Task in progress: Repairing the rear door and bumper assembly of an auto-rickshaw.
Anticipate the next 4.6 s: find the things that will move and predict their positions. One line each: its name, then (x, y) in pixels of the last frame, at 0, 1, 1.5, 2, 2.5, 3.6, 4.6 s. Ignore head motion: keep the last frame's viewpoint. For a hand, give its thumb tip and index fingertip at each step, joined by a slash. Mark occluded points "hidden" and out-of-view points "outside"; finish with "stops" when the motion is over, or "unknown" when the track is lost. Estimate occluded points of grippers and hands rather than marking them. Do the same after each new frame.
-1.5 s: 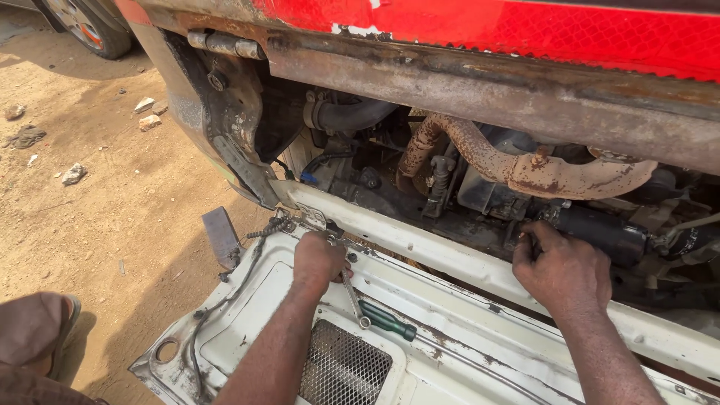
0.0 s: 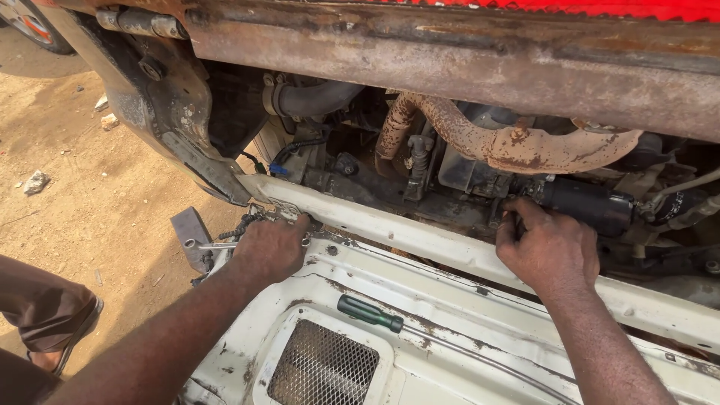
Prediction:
silver ring spanner: (231, 245) (234, 257) (281, 237) (287, 229) (295, 228) (195, 270) (201, 223)
left hand: (296, 243)/(293, 230) (309, 228)/(290, 241) (300, 259)/(288, 249) (305, 251)/(302, 236) (304, 248)/(299, 226) (250, 235)/(256, 222) (263, 228)/(271, 217)

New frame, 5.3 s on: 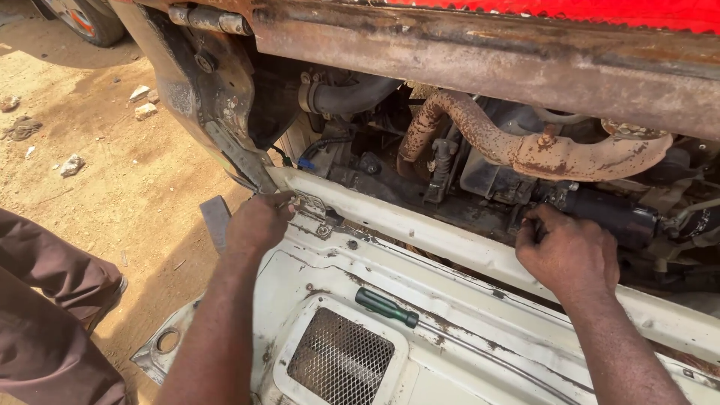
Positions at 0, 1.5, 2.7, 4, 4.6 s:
silver ring spanner: (283, 204) (304, 238) (337, 221) (319, 241) (241, 233)
left hand: (289, 207)/(290, 197) (291, 208)/(290, 206) (307, 212)/(318, 213) (297, 219)/(308, 227) (274, 216)/(263, 219)

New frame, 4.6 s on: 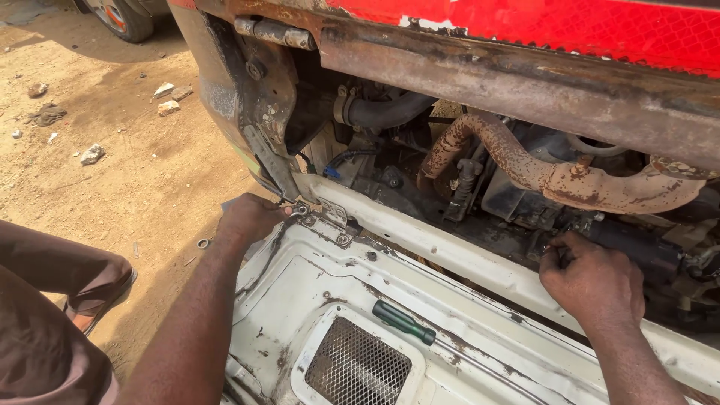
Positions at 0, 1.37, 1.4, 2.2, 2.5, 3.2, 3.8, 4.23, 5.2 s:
silver ring spanner: (257, 225) (295, 201) (281, 202) (277, 225) (354, 231) (250, 209) (345, 235) (289, 215) (348, 225)
left hand: (291, 211)/(279, 213) (265, 178)/(270, 178) (263, 179)/(269, 178) (298, 218)/(275, 221) (319, 214)/(328, 220) (298, 214)/(283, 205) (312, 215)/(323, 225) (294, 203)/(288, 208) (303, 216)/(318, 223)

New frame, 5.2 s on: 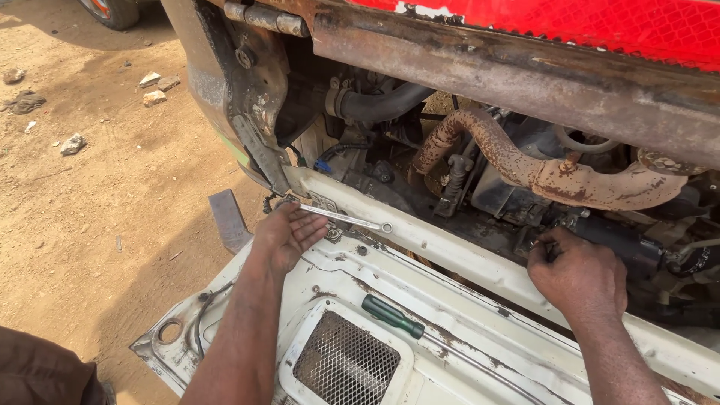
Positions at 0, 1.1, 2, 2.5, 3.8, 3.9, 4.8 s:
silver ring spanner: (341, 217) (467, 370) (448, 350) (391, 262) (318, 219) (321, 211) (446, 305)
left hand: (296, 207)/(310, 215) (306, 212)/(296, 210) (298, 223)/(291, 226) (273, 215)/(278, 204) (283, 217)/(288, 206) (286, 216)/(289, 204) (291, 206)/(284, 203)
right hand: (537, 255)/(546, 247) (537, 255)/(546, 246) (451, 356)/(459, 352) (393, 279)/(398, 272) (326, 227)/(324, 219) (325, 223)/(327, 211) (453, 323)/(450, 306)

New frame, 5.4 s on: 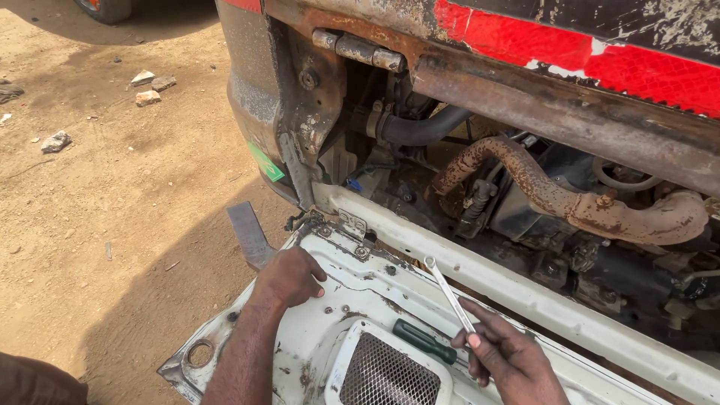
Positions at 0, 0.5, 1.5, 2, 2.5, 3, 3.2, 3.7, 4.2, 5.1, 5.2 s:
silver ring spanner: (457, 306) (408, 242) (409, 251) (555, 360) outside outside outside hidden hidden hidden hidden
small metal hinge nut: (361, 252) (361, 252) (355, 247) (361, 258) (332, 311) stops
left hand: (318, 294)/(321, 280) (339, 265)/(337, 251) (354, 256)/(352, 246) (357, 271)/(353, 267) (329, 276)/(326, 268) (347, 254)/(358, 205) (359, 260)/(393, 211) (358, 261)/(415, 216) (354, 255)/(413, 230) (363, 236)/(420, 228) (362, 224)/(412, 212)
right hand: (470, 334)/(463, 311) (411, 271)/(406, 243) (429, 282)/(419, 261) (565, 378)/(560, 358) unknown

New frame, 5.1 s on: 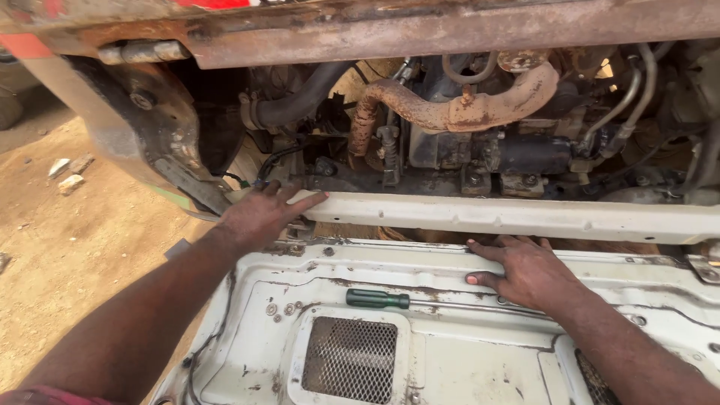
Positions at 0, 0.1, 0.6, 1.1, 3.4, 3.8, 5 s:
white metal door panel with mesh vents: (467, 343) (467, 343) (467, 343) (467, 343) (433, 353) (452, 351) (436, 322)
blue and white rag: hidden outside outside outside hidden hidden (417, 333)
left hand: (275, 226)/(322, 195) (270, 216)/(310, 184) (365, 250)/(362, 220) (540, 312)/(517, 261) unknown
right hand: (466, 282)/(470, 247) (461, 283)/(464, 245) outside outside outside outside (549, 341)/(546, 309)

